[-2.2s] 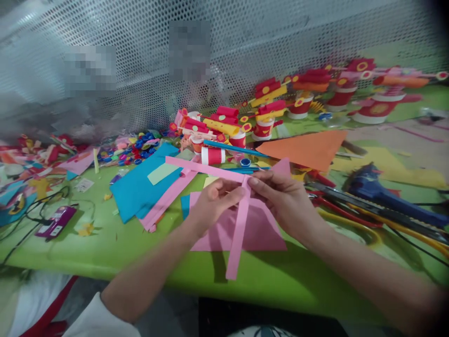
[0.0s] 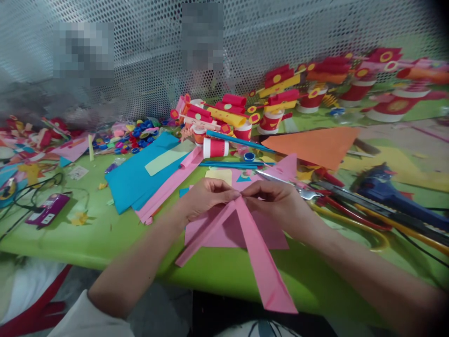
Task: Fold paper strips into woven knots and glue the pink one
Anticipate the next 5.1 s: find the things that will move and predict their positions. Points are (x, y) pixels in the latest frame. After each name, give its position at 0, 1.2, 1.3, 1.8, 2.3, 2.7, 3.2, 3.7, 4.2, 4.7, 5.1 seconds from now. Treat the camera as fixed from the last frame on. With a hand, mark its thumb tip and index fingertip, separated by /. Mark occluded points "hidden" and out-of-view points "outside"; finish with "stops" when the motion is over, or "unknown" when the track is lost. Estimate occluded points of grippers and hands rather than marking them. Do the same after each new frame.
pink folded paper strip knot: (238, 198) (239, 198) (238, 197) (239, 199) (239, 196) (250, 183) (244, 181) (241, 184) (243, 183) (240, 186) (243, 184)
left hand: (244, 196)/(238, 197) (240, 193)/(237, 200) (239, 192)/(237, 200) (241, 195)/(237, 202) (239, 203)/(242, 197) (256, 207)/(253, 223) (243, 179)/(239, 186) (241, 179)/(238, 185) (240, 183)/(237, 188) (235, 188)/(233, 190) (238, 188)/(239, 183)
right hand: (239, 196)/(241, 198) (241, 196)/(240, 197) (241, 196)/(240, 196) (240, 196)/(239, 199) (243, 193)/(243, 195) (252, 176)/(254, 179) (246, 180)/(245, 181) (241, 185)/(240, 190) (243, 185)/(248, 191) (243, 183)/(243, 185) (245, 180)/(248, 187)

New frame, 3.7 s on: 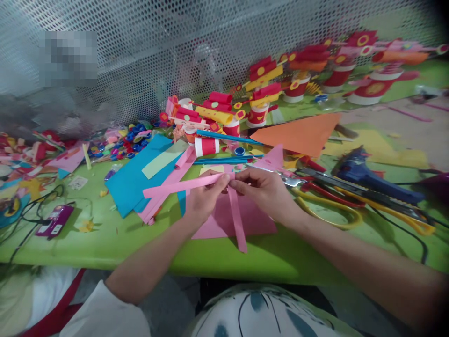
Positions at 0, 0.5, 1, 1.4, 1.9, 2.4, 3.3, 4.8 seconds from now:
left hand: (230, 175)/(228, 180) (230, 179)/(228, 183) (227, 183)/(225, 185) (230, 183)/(230, 178) (231, 180)/(232, 173) (234, 180)/(230, 176) (228, 180)/(228, 187) (229, 177)/(228, 180)
right hand: (230, 180)/(231, 184) (231, 181)/(237, 186) (232, 178)/(233, 180) (234, 175)/(238, 181) (236, 175)/(240, 181) (236, 175)/(238, 182) (236, 178)/(232, 182) (250, 165)/(244, 173)

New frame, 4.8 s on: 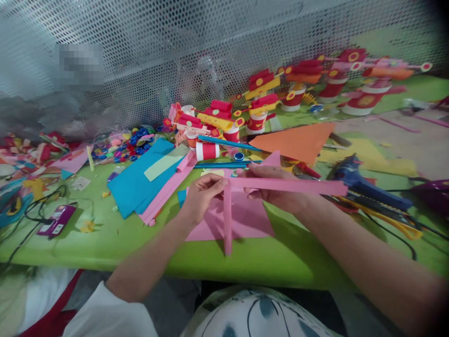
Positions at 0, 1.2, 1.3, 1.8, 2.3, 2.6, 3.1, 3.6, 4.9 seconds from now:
pink folded paper strip knot: (229, 183) (231, 187) (231, 189) (233, 192) (233, 192) (230, 189) (227, 180) (226, 181) (232, 189)
left hand: (229, 181)/(227, 184) (232, 186)/(229, 183) (233, 187)/(230, 183) (235, 193)/(227, 190) (237, 191)/(231, 190) (232, 186)/(228, 186) (226, 179)/(220, 183) (225, 181)/(222, 186) (234, 187)/(232, 188)
right hand: (249, 170)/(243, 178) (232, 188)/(238, 196) (232, 190)/(240, 199) (236, 193)/(239, 202) (236, 192)/(235, 195) (236, 185)/(239, 183) (230, 182)/(227, 189) (234, 186)/(225, 178) (231, 184)/(240, 195)

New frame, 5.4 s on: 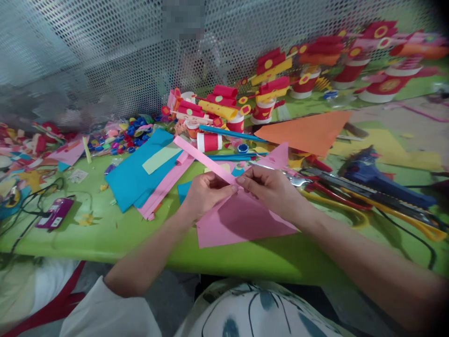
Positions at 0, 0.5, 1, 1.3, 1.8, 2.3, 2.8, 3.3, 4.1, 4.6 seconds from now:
left hand: (243, 188)/(238, 181) (242, 191)/(238, 184) (238, 187)/(237, 180) (236, 188)/(240, 181) (237, 183)/(236, 179) (234, 184)/(233, 188) (236, 185)/(231, 190) (234, 185)/(232, 188) (235, 185)/(234, 190) (235, 192)/(234, 186)
right hand: (237, 177)/(244, 189) (235, 185)/(237, 188) (237, 185)/(238, 183) (236, 183)/(239, 182) (234, 182)/(235, 184) (234, 184)/(233, 185) (234, 186)/(231, 185) (234, 182)/(232, 181) (237, 182)/(236, 186) (238, 181)/(238, 187)

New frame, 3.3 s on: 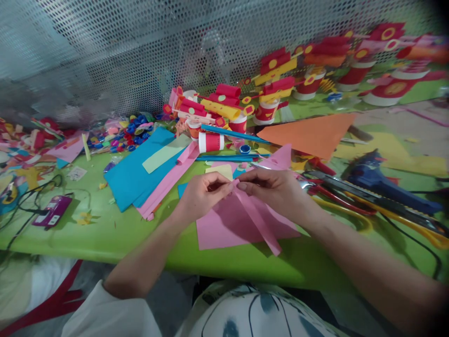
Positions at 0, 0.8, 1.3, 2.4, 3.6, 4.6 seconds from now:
left hand: (236, 186)/(234, 190) (237, 187)/(235, 192) (237, 193)/(236, 187) (237, 183)/(233, 190) (207, 168)/(204, 167) (243, 199)/(234, 206)
right hand: (237, 183)/(234, 182) (239, 183)/(237, 187) (240, 183)/(239, 188) (237, 189)/(235, 190) (240, 180)/(244, 181) (234, 185)/(237, 190)

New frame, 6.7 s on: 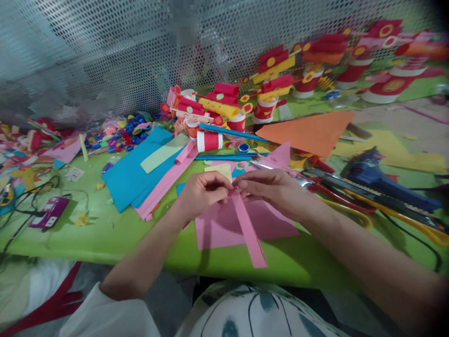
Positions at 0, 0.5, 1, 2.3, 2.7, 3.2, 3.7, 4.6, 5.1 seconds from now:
pink folded paper strip knot: (234, 191) (233, 190) (234, 188) (237, 183) (243, 185) (237, 181) (239, 183) (239, 182) (235, 183)
left hand: (227, 191)/(233, 189) (233, 192)/(234, 191) (234, 188)/(224, 182) (243, 185)/(242, 187) (248, 189)/(247, 189) (241, 186)/(240, 187) (234, 181)/(233, 177) (237, 178)/(237, 182) (235, 180)/(236, 188)
right hand: (239, 185)/(233, 185) (234, 188)/(233, 186) (233, 189)/(235, 189) (236, 179)/(237, 178) (239, 178)/(243, 184) (237, 181)/(237, 181) (238, 180)/(239, 180) (240, 177)/(240, 183) (239, 181)/(237, 184)

